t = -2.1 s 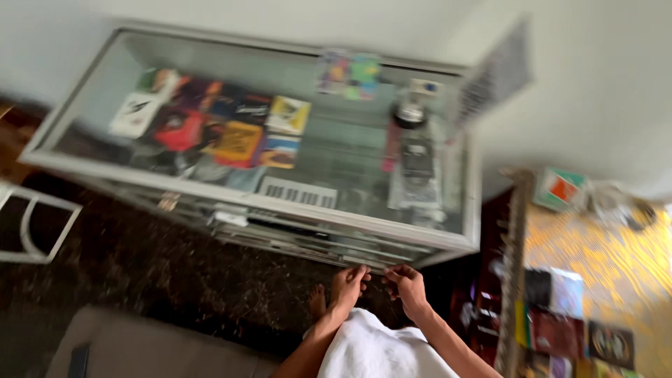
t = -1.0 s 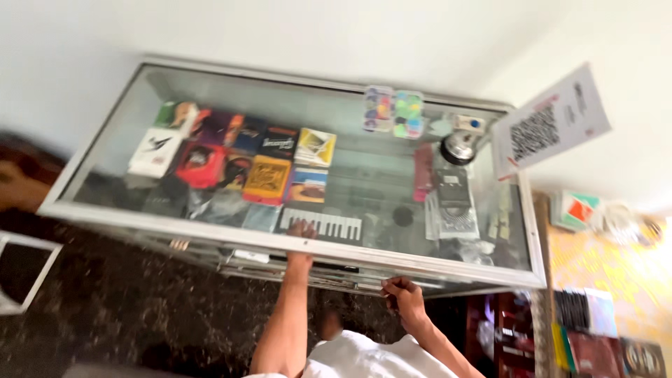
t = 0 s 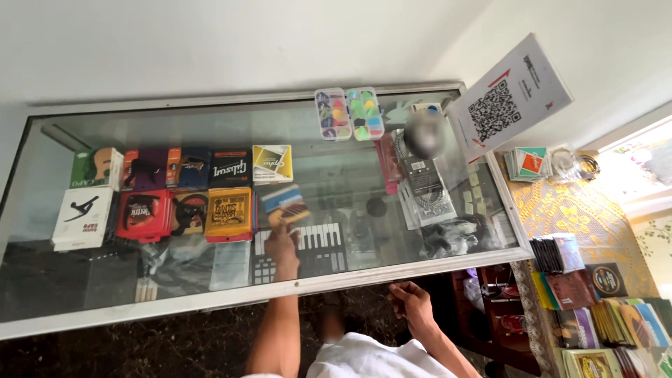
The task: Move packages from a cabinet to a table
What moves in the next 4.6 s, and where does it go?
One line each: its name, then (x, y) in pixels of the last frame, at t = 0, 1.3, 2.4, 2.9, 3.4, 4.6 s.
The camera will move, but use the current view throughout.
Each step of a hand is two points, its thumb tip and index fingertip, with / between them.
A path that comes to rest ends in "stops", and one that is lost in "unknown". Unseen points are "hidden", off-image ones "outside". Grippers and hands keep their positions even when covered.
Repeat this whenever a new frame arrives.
blue and tan D'Addario string pack: (285, 206) (418, 303) (586, 328) (650, 324) (650, 323) (661, 321)
left hand: (281, 222)/(292, 226) (395, 305)/(393, 306) (558, 312)/(559, 309) (592, 319)/(592, 318) (583, 312)/(582, 313) (546, 299)/(545, 302)
right hand: (390, 286)/(393, 292) (436, 310)/(440, 323) (592, 352)/(589, 352) (656, 344)/(649, 345) (651, 337)/(648, 341) (583, 296)/(577, 299)

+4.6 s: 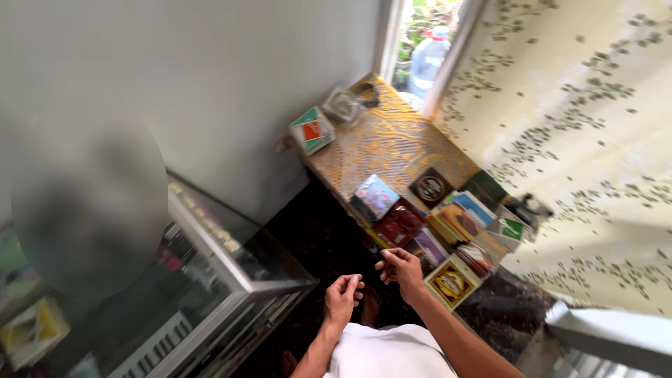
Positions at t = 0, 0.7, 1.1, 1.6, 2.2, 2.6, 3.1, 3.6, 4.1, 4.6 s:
yellow Ernie Ball string pack: outside outside outside outside outside outside outside outside (156, 368) (210, 358)
left hand: (356, 277)/(362, 277) (272, 326)/(280, 322) (232, 362)/(240, 355) outside outside outside outside outside outside (194, 369)/(204, 363)
right hand: (384, 252)/(382, 256) (298, 303)/(299, 307) (250, 337)/(255, 342) outside outside outside outside outside (173, 373)/outside (219, 358)/(223, 366)

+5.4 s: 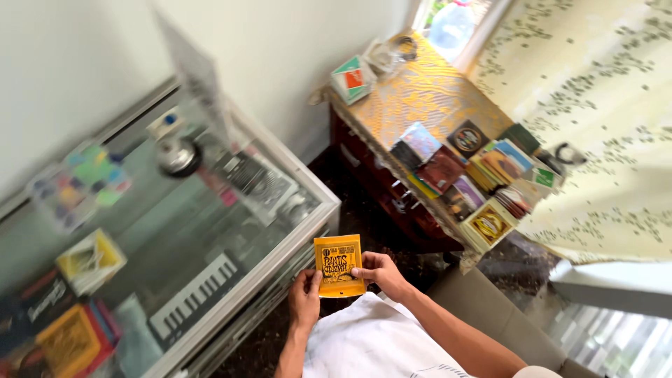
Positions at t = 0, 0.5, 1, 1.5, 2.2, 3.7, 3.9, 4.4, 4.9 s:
yellow Ernie Ball string pack: (340, 266) (400, 230) (451, 191) (470, 145) (496, 114) (489, 118) stops
left hand: (319, 272)/(320, 278) (381, 232)/(379, 232) (438, 193)/(433, 190) (440, 170)/(438, 169) (413, 176)/(414, 178) (372, 213)/(376, 214) (350, 227)/(355, 226) (291, 281)/(298, 275) (210, 333)/(215, 329)
right hand: (351, 271)/(351, 269) (411, 236)/(414, 237) (464, 199)/(463, 202) (481, 160)/(477, 161) (503, 121)/(502, 128) (434, 162)/(431, 160) (394, 188)/(392, 188) (315, 269)/(318, 275) (249, 305)/(254, 305)

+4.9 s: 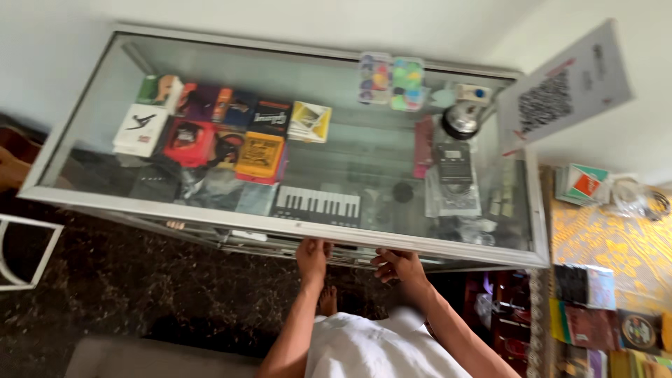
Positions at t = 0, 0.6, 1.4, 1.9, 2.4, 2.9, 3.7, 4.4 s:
yellow Ernie Ball string pack: (260, 155) (260, 157) (288, 195) (355, 233) (403, 266) (464, 300) (565, 330) (644, 352)
left hand: (322, 235)/(326, 237) (265, 178)/(268, 186) (282, 212)/(284, 209) (343, 260)/(337, 263) (378, 261)/(377, 263) (440, 291)/(438, 292) (548, 316)/(539, 314) (640, 340)/(627, 335)
right hand: (380, 250)/(376, 253) (358, 247)/(354, 250) (353, 245)/(349, 246) (365, 245)/(358, 244) (415, 273)/(407, 270) (477, 309)/(469, 303) (582, 346)/(571, 338) outside

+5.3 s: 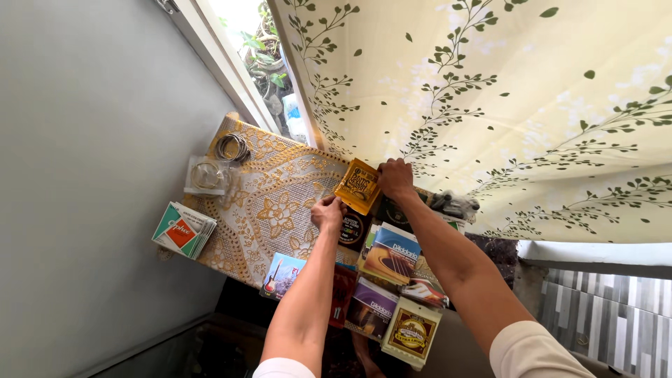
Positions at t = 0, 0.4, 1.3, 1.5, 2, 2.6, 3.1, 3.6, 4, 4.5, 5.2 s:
left hand: (339, 200)/(334, 199) (342, 210)/(339, 209) outside outside outside outside outside outside outside outside outside
right hand: (378, 176)/(378, 174) (381, 172)/(379, 164) outside outside outside outside outside outside outside outside outside

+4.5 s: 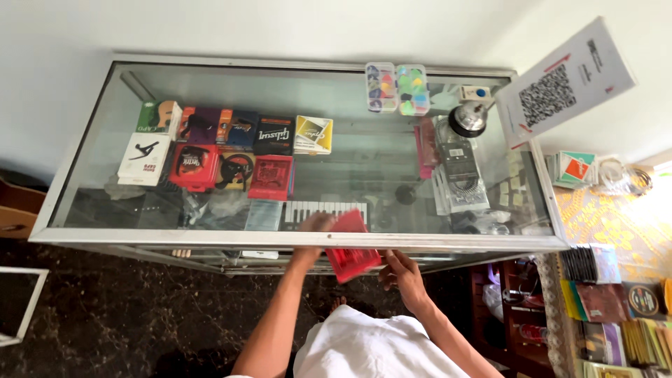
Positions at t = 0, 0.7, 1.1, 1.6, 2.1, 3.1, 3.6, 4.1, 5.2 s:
red Ernie Ball string pack: (350, 246) (417, 278) (471, 299) (523, 311) (610, 319) outside outside outside outside
left hand: (333, 219)/(333, 221) (407, 260)/(401, 262) (453, 289)/(451, 290) (502, 297)/(497, 298) (566, 308)/(564, 303) (643, 302)/(637, 298) (614, 296)/(609, 293) (621, 299)/(616, 298) (496, 265)/(500, 268)
right hand: (387, 253)/(379, 260) (432, 272)/(427, 281) (479, 300)/(473, 305) (524, 323)/(519, 317) (602, 335)/(599, 334) outside outside outside (578, 263)/(565, 265)

